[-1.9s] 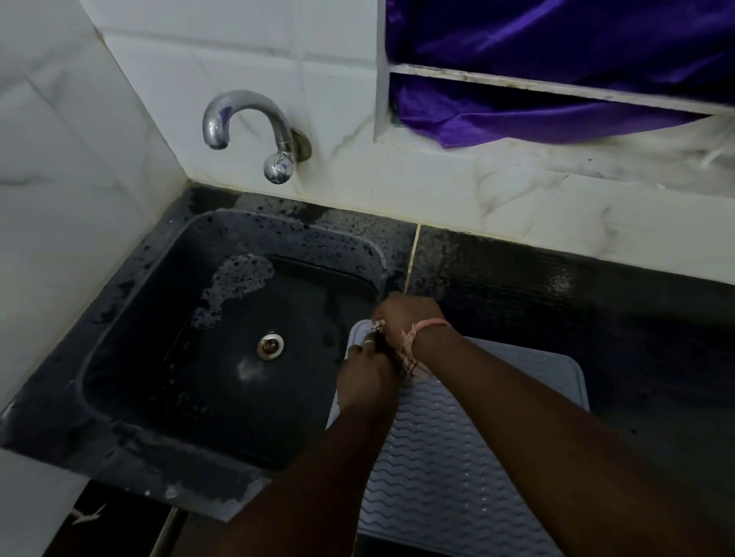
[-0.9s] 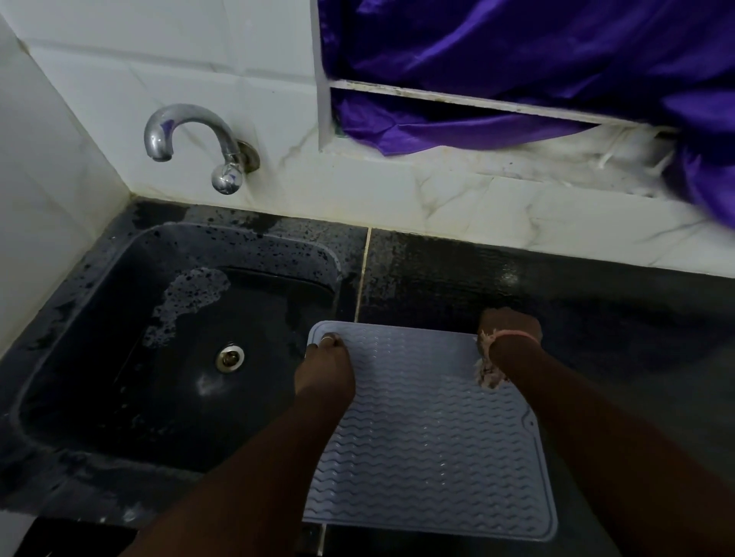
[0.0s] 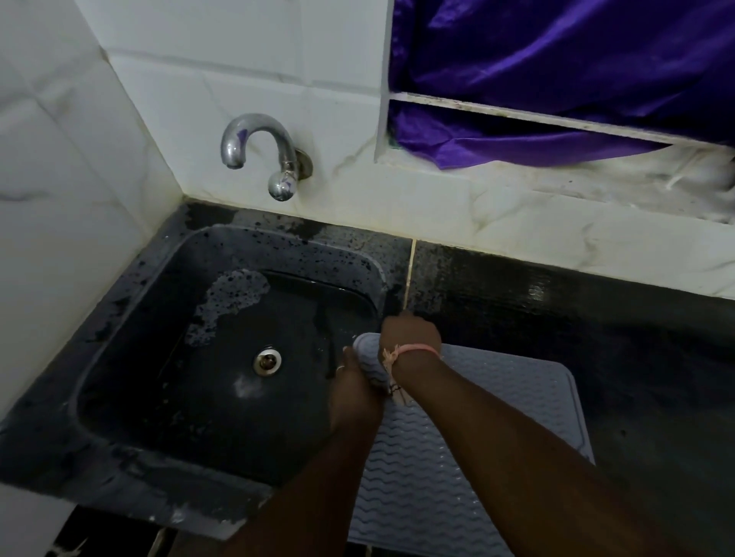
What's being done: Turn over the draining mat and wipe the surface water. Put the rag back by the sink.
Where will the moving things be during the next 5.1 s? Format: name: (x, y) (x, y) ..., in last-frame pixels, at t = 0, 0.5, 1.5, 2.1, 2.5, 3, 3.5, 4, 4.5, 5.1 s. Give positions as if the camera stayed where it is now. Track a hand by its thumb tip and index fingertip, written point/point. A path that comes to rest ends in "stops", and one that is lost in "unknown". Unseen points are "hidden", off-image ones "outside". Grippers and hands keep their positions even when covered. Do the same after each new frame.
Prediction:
grey silicone draining mat: (465, 448) (466, 443) (458, 438) (459, 440) (464, 421) stops
checkered rag: (397, 385) (399, 375) (396, 420) (397, 440) (399, 386) (358, 346) (259, 310) (191, 256) (209, 217) (212, 211)
left hand: (374, 367)/(350, 346) (367, 378)/(343, 360) (342, 418)/(352, 406) (351, 424)/(355, 407) (380, 366)/(390, 383) (344, 357)/(336, 322) (228, 302)/(240, 287) (154, 243)/(170, 239) (173, 207)/(176, 202) (183, 197)/(186, 188)
right hand: (390, 335)/(394, 330) (388, 338)/(384, 339) (413, 398)/(408, 393) (403, 421)/(407, 417) (410, 397)/(412, 373) (378, 350)/(367, 337) (263, 299)/(283, 290) (186, 234)/(176, 242) (211, 208)/(225, 210) (224, 201)/(232, 205)

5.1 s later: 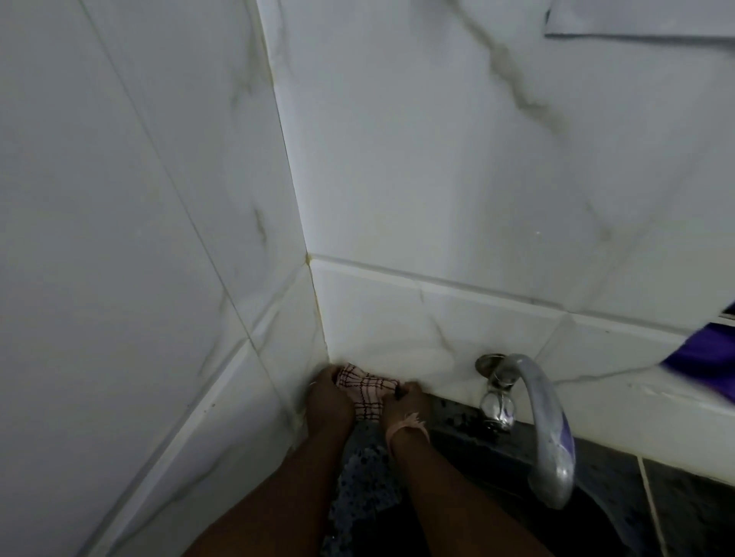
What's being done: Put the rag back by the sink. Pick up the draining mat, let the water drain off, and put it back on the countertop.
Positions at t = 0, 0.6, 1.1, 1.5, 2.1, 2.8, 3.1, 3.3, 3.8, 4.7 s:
left hand: (345, 387)/(346, 370) (444, 484)/(454, 491) outside outside outside outside outside outside outside outside/(710, 530)
right hand: (390, 391)/(395, 392) (472, 492)/(458, 501) outside outside outside outside outside outside outside outside

